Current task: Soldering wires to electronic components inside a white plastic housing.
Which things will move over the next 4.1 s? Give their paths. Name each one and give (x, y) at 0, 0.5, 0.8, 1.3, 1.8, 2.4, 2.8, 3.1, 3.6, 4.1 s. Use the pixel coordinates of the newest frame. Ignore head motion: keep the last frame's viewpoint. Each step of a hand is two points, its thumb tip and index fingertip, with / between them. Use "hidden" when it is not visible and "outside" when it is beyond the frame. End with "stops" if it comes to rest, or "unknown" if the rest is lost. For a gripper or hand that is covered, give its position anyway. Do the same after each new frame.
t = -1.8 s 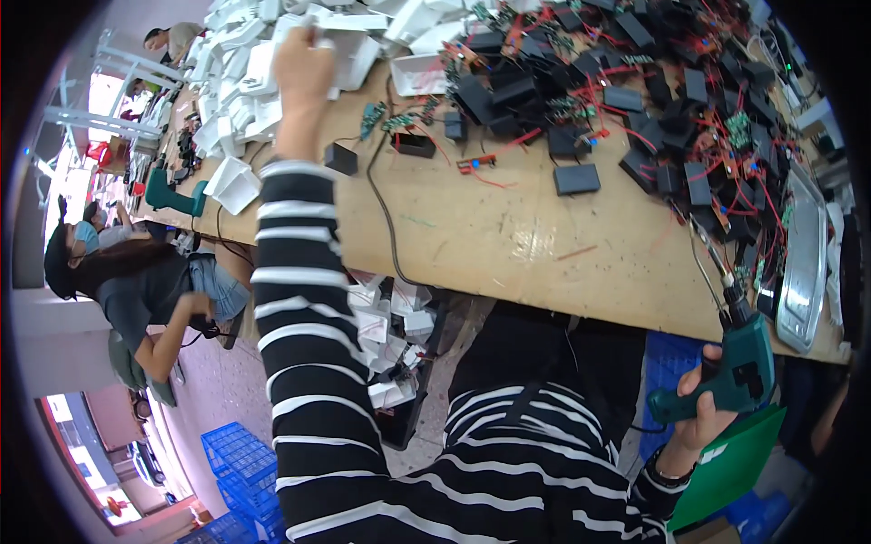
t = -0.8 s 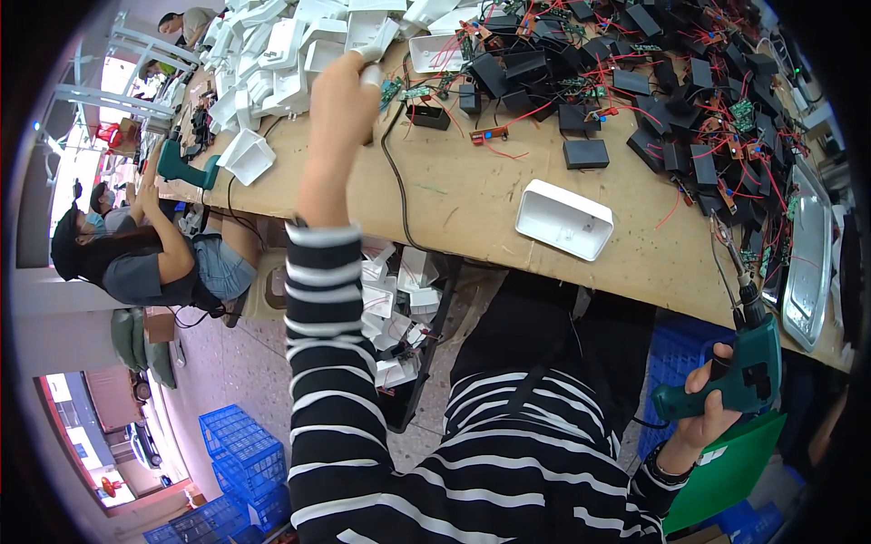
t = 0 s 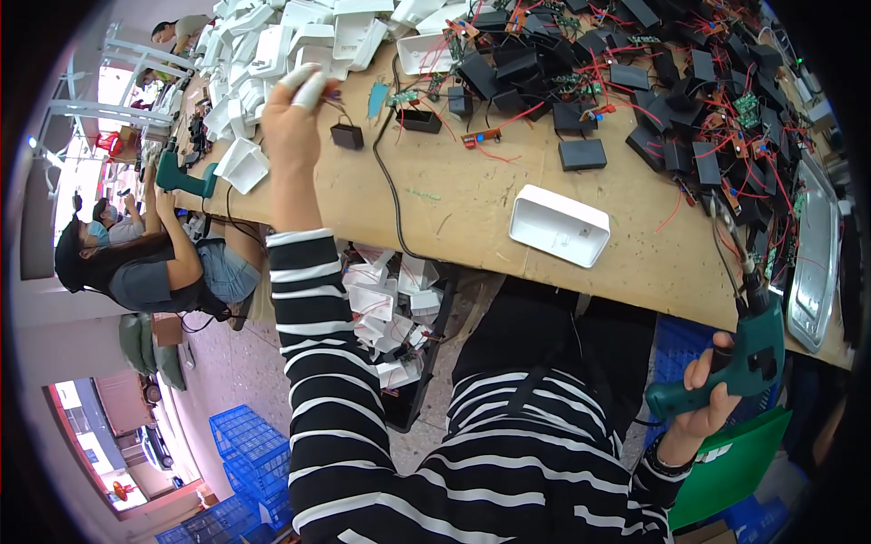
teal soldering gun: (753, 351) (668, 283) (660, 275) (657, 261) (670, 263) (701, 302) (700, 386) (686, 394) (679, 378) (679, 366)
white plastic housing: (559, 226) (559, 226) (559, 226) (559, 226) (559, 226) (574, 223) (586, 235) stops
circuit assembly with black box and red wires: (339, 116) (538, 244) (557, 265) (532, 299) (547, 269) (562, 235) (571, 234) (574, 231) (580, 226) (580, 225)
left hand: (317, 78)/(318, 66) (535, 249)/(549, 229) (558, 277)/(574, 261) (538, 311)/(545, 293) (566, 297)/(574, 286) (554, 249)/(551, 235) (557, 245)/(550, 242) (559, 240)/(554, 237) stops
right hand: (720, 388)/(738, 329) (661, 324)/(656, 252) (656, 303)/(644, 240) (655, 293)/(641, 233) (664, 294)/(646, 244) (674, 351)/(680, 279) (651, 427)/(687, 361) (638, 430)/(673, 373) (635, 418)/(677, 358) (638, 406)/(680, 346)

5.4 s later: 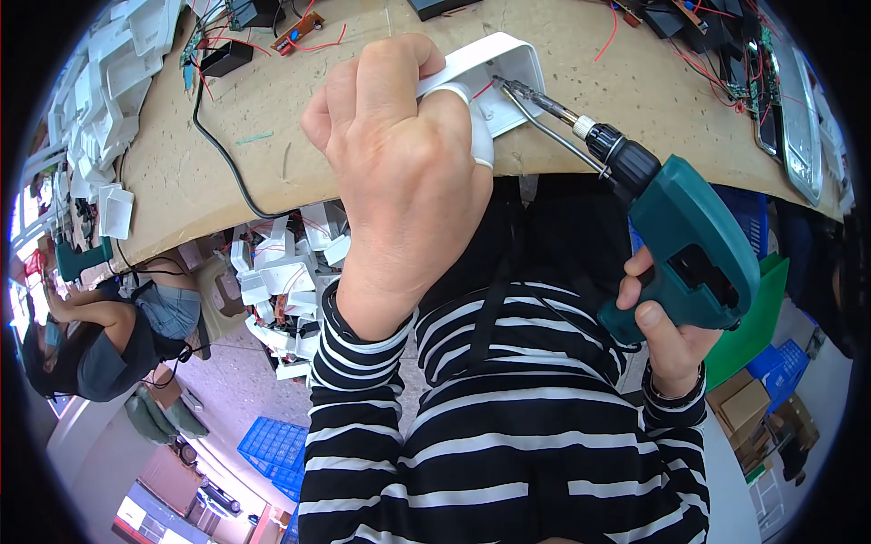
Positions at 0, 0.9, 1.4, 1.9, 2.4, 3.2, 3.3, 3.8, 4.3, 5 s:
teal soldering gun: (685, 238) (688, 242) (688, 243) (706, 263) (738, 231) (618, 114) (618, 116) (615, 112) stops
white plastic housing: (483, 87) (483, 87) (483, 87) (483, 87) (486, 86) (476, 89) (472, 92) (464, 98) stops
circuit assembly with black box and red wires: (480, 91) (481, 91) (480, 91) (480, 91) (479, 93) (476, 104) (477, 118) (451, 186) (464, 200) (476, 123)
left hand: (456, 114)/(435, 111) (454, 113)/(437, 106) (455, 112)/(435, 107) (454, 113)/(437, 107) (444, 124)/(435, 126) (460, 130)/(438, 112) (468, 143)/(437, 118) (434, 217)/(367, 171) (457, 211)/(438, 197) (463, 133)/(450, 115)
right hand: (640, 303)/(663, 223) (645, 314)/(680, 216) (646, 312)/(676, 216) (661, 330)/(689, 231) (706, 316)/(688, 193) (638, 143)/(582, 75) (635, 144)/(582, 76) unknown

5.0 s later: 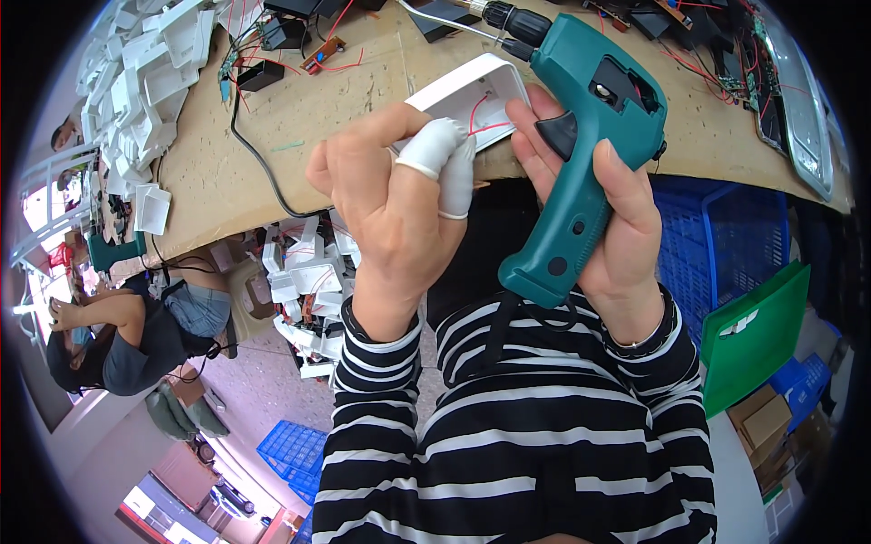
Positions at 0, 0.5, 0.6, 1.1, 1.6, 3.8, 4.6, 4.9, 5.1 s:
teal soldering gun: (596, 111) (594, 112) (594, 112) (594, 113) (694, 173) (658, 239) stops
white plastic housing: (459, 111) (459, 106) (459, 106) (475, 97) stops
circuit assembly with black box and red wires: (474, 131) (473, 156) (470, 157) (484, 149) (495, 148) stops
left hand: (464, 140)/(449, 124) (456, 143)/(448, 126) (452, 138)/(444, 123) (461, 118)/(454, 104) (464, 128)/(454, 103) stops

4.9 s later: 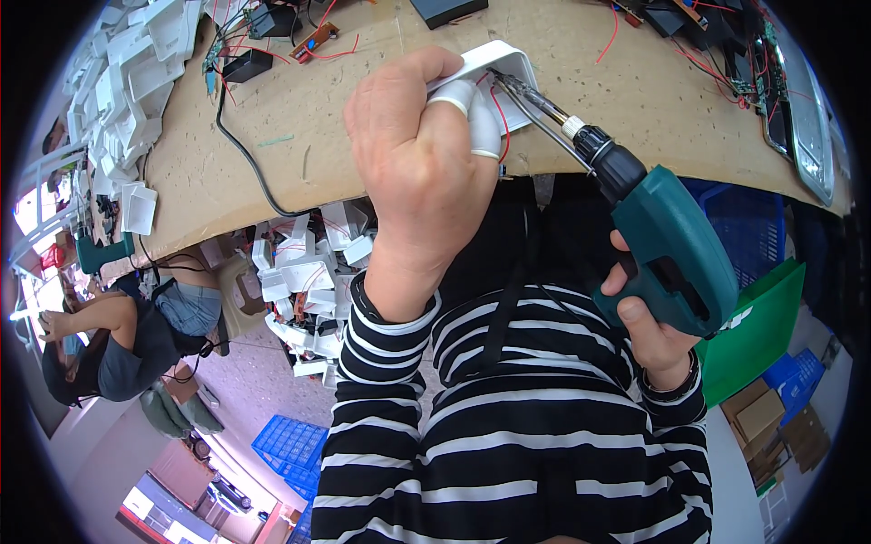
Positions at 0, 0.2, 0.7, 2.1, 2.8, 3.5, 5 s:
teal soldering gun: (671, 241) (671, 241) (696, 275) (743, 272) (757, 247) (764, 243) (757, 241)
white plastic housing: (487, 88) (487, 88) (490, 89) (288, 263) hidden hidden hidden
white plastic housing: (226, 10) (226, 10) (226, 10) hidden outside (449, 100) (436, 106)
left hand: (471, 120)/(460, 101) (470, 118)/(459, 99) (471, 121)/(459, 102) (284, 268)/(277, 256) (227, 4)/outside (405, 112)/(413, 61) (300, 96)/(294, 65)

